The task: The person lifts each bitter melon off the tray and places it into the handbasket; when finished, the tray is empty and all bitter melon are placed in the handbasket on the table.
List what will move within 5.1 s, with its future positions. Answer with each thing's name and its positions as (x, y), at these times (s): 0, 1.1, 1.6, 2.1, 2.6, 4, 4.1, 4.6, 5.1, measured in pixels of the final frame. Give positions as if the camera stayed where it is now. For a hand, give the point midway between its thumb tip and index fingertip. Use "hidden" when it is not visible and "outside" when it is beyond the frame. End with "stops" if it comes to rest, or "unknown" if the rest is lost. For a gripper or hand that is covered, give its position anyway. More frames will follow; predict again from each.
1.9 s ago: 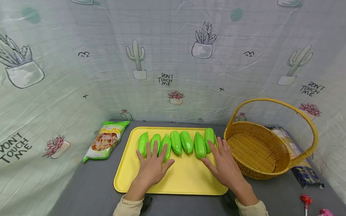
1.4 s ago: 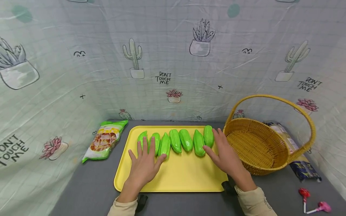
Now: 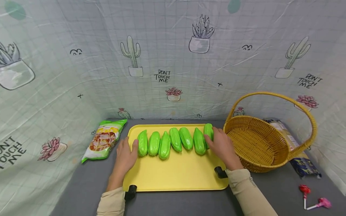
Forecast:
green bitter melon: (208, 134) (208, 132) (207, 131) (207, 131) (207, 130) (209, 127) (211, 125) (219, 125) (227, 126)
left hand: (130, 139) (125, 142) stops
right hand: (208, 131) (205, 132) (207, 130) (208, 131) (208, 130) (210, 128) (211, 128) (221, 128) (229, 129)

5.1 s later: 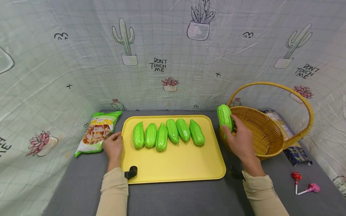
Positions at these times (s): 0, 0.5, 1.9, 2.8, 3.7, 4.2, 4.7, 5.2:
green bitter melon: (225, 118) (235, 124) (251, 126) (258, 131) (259, 132) (256, 132) stops
right hand: (227, 121) (237, 124) (255, 125) (261, 130) (263, 132) (262, 131) (261, 127) (255, 122)

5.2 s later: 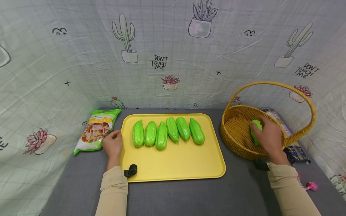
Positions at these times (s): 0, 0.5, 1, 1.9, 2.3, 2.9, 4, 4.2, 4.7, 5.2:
right hand: (255, 121) (245, 118) (234, 117) (218, 121) (213, 123) (207, 124) (198, 125) (196, 126) (194, 127) (193, 127)

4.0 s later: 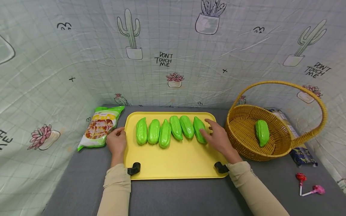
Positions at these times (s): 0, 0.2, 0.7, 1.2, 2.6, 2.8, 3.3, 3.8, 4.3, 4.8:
green bitter melon: (200, 130) (200, 130) (200, 130) (200, 130) (200, 126) (200, 124) (203, 121) (208, 120) (213, 120) (217, 120)
right hand: (202, 125) (201, 125) (198, 126) (197, 126) (198, 123) (199, 122) (202, 120) (207, 118) (212, 117) (217, 118)

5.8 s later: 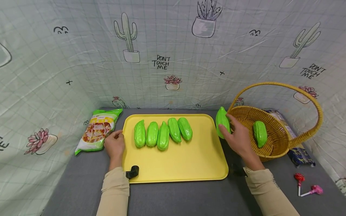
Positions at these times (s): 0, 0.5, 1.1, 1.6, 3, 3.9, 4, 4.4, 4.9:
green bitter melon: (223, 122) (229, 122) (235, 122) (238, 122) (245, 126) (249, 128) stops
right hand: (223, 119) (230, 118) (237, 118) (240, 119) (246, 122) (251, 123) stops

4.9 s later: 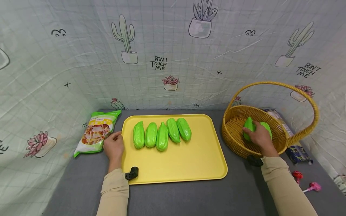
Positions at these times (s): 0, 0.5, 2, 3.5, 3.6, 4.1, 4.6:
right hand: (249, 124) (250, 123) (238, 114) (218, 117) (218, 117) (212, 119) (207, 120)

